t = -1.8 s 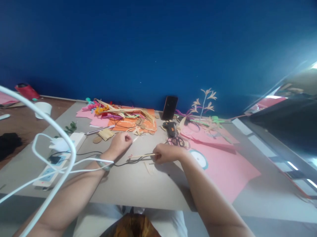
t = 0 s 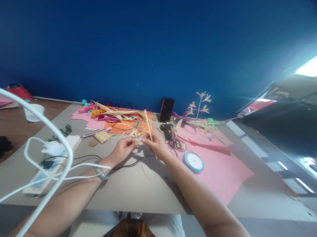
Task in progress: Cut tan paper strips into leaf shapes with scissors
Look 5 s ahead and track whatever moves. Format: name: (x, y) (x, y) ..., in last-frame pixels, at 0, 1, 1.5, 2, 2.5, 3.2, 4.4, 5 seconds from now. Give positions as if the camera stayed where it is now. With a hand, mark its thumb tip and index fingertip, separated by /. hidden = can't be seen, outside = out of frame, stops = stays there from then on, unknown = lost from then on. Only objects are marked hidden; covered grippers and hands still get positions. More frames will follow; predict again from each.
wooden stick with pink tip: (150, 133) (153, 131) (137, 141) (147, 134) (137, 140) (152, 131) (138, 141) (144, 138)
right hand: (142, 139)/(146, 140) (149, 133)/(150, 138) (137, 141)/(140, 147) (148, 132)/(150, 140) (136, 140)/(139, 149) (147, 133)/(150, 138) (138, 141)/(145, 152) (142, 138)/(148, 146)

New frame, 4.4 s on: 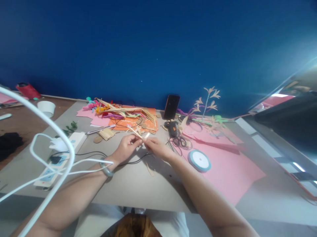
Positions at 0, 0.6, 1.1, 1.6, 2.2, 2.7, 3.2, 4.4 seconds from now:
wooden stick with pink tip: (142, 138) (148, 136) (154, 133) (136, 159) (156, 131) (153, 133) (158, 131) (142, 139)
tan paper strip: (145, 137) (146, 135) (140, 135) (135, 137) hidden hidden hidden hidden
tan paper strip: hidden hidden hidden hidden (146, 141) (144, 139) (143, 134) (143, 138)
left hand: (143, 140)/(142, 143) (141, 138)/(140, 142) (137, 137)/(135, 140) (130, 139)/(130, 140) (144, 142)/(143, 147) (143, 142)/(142, 144) (141, 139)/(140, 137) (142, 140)/(141, 144)
right hand: (142, 139)/(149, 149) (145, 135)/(152, 143) (151, 135)/(157, 146) (148, 165)/(148, 166) (148, 134)/(150, 140) (145, 138)/(147, 142) (150, 134)/(151, 138) (141, 138)/(148, 148)

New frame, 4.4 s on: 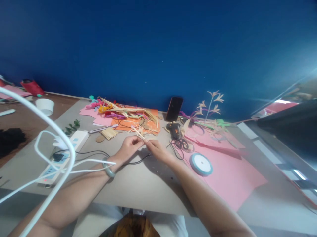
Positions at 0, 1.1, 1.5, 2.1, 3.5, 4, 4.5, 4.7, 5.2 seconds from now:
wooden stick with pink tip: (145, 140) (145, 141) (145, 140) (161, 131) (146, 140) (159, 135) (148, 141) (163, 130) (150, 139)
tan paper strip: (146, 140) (147, 139) (148, 140) (146, 134) (149, 139) (147, 133) (147, 138) (145, 133) (151, 139)
right hand: (144, 139)/(151, 149) (144, 139)/(149, 151) (144, 139)/(150, 153) (159, 127)/(164, 139) (144, 139)/(151, 151) (158, 128)/(161, 142) (146, 136)/(154, 148) (161, 126)/(165, 139) (147, 136)/(154, 149)

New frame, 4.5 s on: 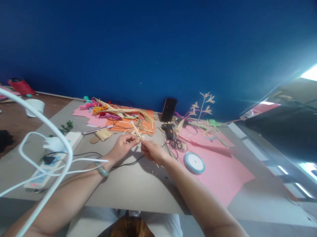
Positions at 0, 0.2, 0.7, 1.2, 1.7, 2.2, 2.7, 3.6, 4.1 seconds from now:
wooden stick with pink tip: (143, 142) (158, 131) (144, 139) (140, 141) (152, 134) (143, 140) (141, 141) (158, 132) (148, 136)
tan paper strip: (142, 138) (141, 133) (146, 139) (144, 139) (143, 133) (143, 137) (143, 137) (140, 141) (136, 143)
left hand: (140, 140)/(138, 143) (137, 137)/(136, 141) (141, 142)/(138, 145) (140, 141)/(139, 144) (139, 139)/(137, 140) (140, 141)/(139, 143) (140, 140)/(138, 143) (138, 145)/(136, 148) (131, 141)/(132, 146)
right hand: (141, 136)/(149, 148) (156, 126)/(159, 139) (142, 136)/(149, 149) (136, 141)/(143, 153) (152, 128)/(157, 141) (142, 136)/(149, 147) (139, 139)/(145, 151) (148, 135)/(152, 140) (143, 144)/(144, 148)

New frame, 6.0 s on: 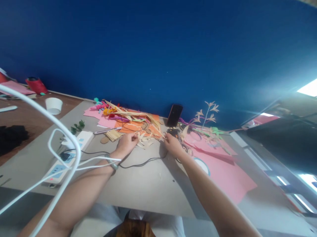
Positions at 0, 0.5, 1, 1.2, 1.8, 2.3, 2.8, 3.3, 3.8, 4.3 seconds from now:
wooden stick with pink tip: (162, 136) (162, 140) (151, 153) stops
dark-handled scissors: (182, 144) (182, 144) (182, 144) (182, 144) (183, 144) (198, 138) (155, 140) (152, 147) stops
left hand: (137, 140)/(138, 139) (137, 140)/(137, 140) (135, 135)/(134, 135) (136, 134)/(136, 135) (140, 135)/(137, 136) (141, 135)/(142, 137) (142, 134)/(141, 136) (143, 136)/(143, 139) stops
right hand: (165, 140)/(163, 139) (165, 143)/(163, 141) (158, 152)/(156, 153) (168, 146)/(169, 148) (181, 147)/(185, 148) (197, 144)/(204, 142) (154, 147)/(158, 148) (151, 151)/(156, 154) stops

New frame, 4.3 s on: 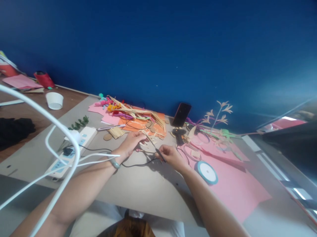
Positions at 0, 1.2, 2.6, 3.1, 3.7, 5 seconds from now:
dark-handled scissors: (157, 149) (160, 147) (169, 141) stops
tan paper strip: (145, 134) (143, 135) (145, 137) (138, 144) hidden hidden
left hand: (147, 137)/(146, 139) (144, 136)/(143, 139) (137, 141)/(141, 142) (130, 136)/(132, 140) (152, 148)/(155, 148) (155, 144)/(152, 143)
right hand: (154, 154)/(161, 156) (156, 151)/(164, 154) (165, 145)/(171, 148) (166, 144)/(171, 149) (164, 144)/(169, 146) (161, 146)/(166, 146)

